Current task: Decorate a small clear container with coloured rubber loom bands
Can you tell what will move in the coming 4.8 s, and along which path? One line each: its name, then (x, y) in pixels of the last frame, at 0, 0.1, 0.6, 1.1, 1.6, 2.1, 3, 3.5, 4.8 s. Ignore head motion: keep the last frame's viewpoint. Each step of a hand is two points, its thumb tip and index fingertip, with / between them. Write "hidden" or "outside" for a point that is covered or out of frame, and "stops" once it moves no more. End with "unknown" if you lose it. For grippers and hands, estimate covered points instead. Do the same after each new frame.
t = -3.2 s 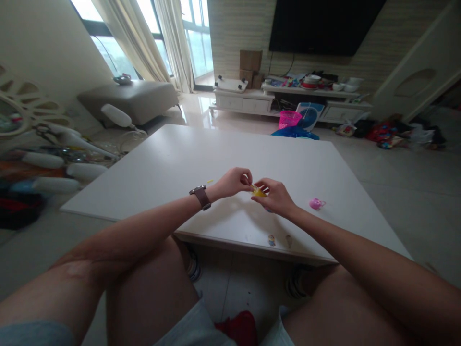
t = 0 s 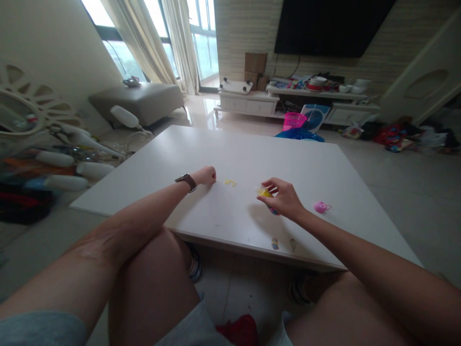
bunch of yellow loom bands: (230, 183) (230, 183) (230, 183) (231, 182) (233, 183) (234, 184) (252, 188) (257, 189) hidden
left hand: (213, 181)/(214, 182) (218, 180)/(218, 181) (227, 184)/(230, 179) (225, 181)/(226, 184) (232, 183)/(234, 184) (232, 187)/(234, 182) (247, 188)/(250, 189) (257, 193)/(257, 188) (231, 180)/(233, 183)

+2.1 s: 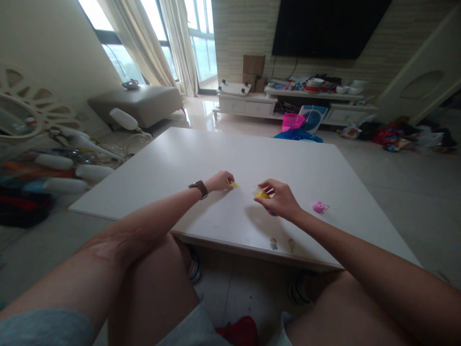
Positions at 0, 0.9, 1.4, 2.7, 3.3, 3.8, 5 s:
small clear container of loom bands: (265, 199) (266, 199) (264, 199) (264, 200) (264, 201) (263, 199) (254, 188)
bunch of yellow loom bands: (234, 185) (252, 190) (257, 191) hidden hidden hidden hidden
left hand: (232, 188)/(234, 184) (247, 189)/(250, 191) (257, 194)/(256, 189) (231, 182)/(232, 184) (258, 189)/(259, 191) (258, 187)/(259, 187) (257, 196)/(257, 184)
right hand: (255, 198)/(258, 190) (258, 200)/(259, 192) (256, 201)/(258, 194) (257, 199)/(260, 190) (257, 198)/(259, 190) (256, 197)/(260, 189) (286, 191)/(285, 181)

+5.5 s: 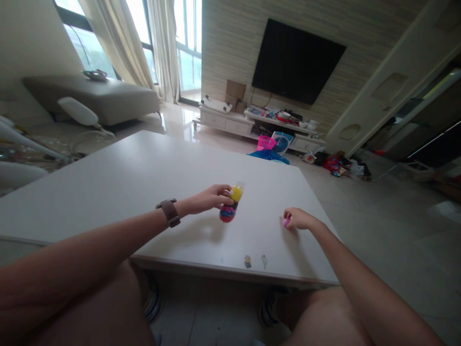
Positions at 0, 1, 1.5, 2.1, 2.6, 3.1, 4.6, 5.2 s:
small clear container of loom bands: (232, 203) (233, 210) (237, 209) (236, 204) (237, 203) (237, 205) (230, 193) (210, 178)
pink container lid: (287, 222) (256, 206) (258, 209) (255, 202) (255, 199) (255, 203) (243, 181) (212, 166)
left hand: (236, 203)/(237, 197) (239, 216)/(242, 211) (238, 219)/(244, 208) (239, 214)/(243, 203) (240, 213)/(242, 203) (240, 215)/(243, 206) (234, 198)/(233, 189) (214, 181)/(209, 176)
right hand: (289, 227)/(284, 221) (257, 210)/(253, 201) (259, 201)/(256, 213) (266, 197)/(260, 193) (260, 207)/(259, 188) (257, 215)/(252, 200) (257, 206)/(258, 189) (255, 214)/(250, 205)

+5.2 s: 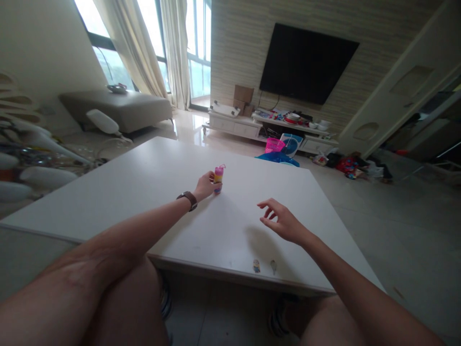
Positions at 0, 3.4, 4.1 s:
small clear container of loom bands: (218, 182) (220, 170) (220, 170)
pink container lid: (220, 170) (221, 160) (221, 160)
left hand: (222, 185)/(217, 179) (245, 274)/(226, 235) (239, 279)/(223, 238)
right hand: (262, 219)/(257, 209) (237, 254)/(214, 233) (232, 254)/(213, 233)

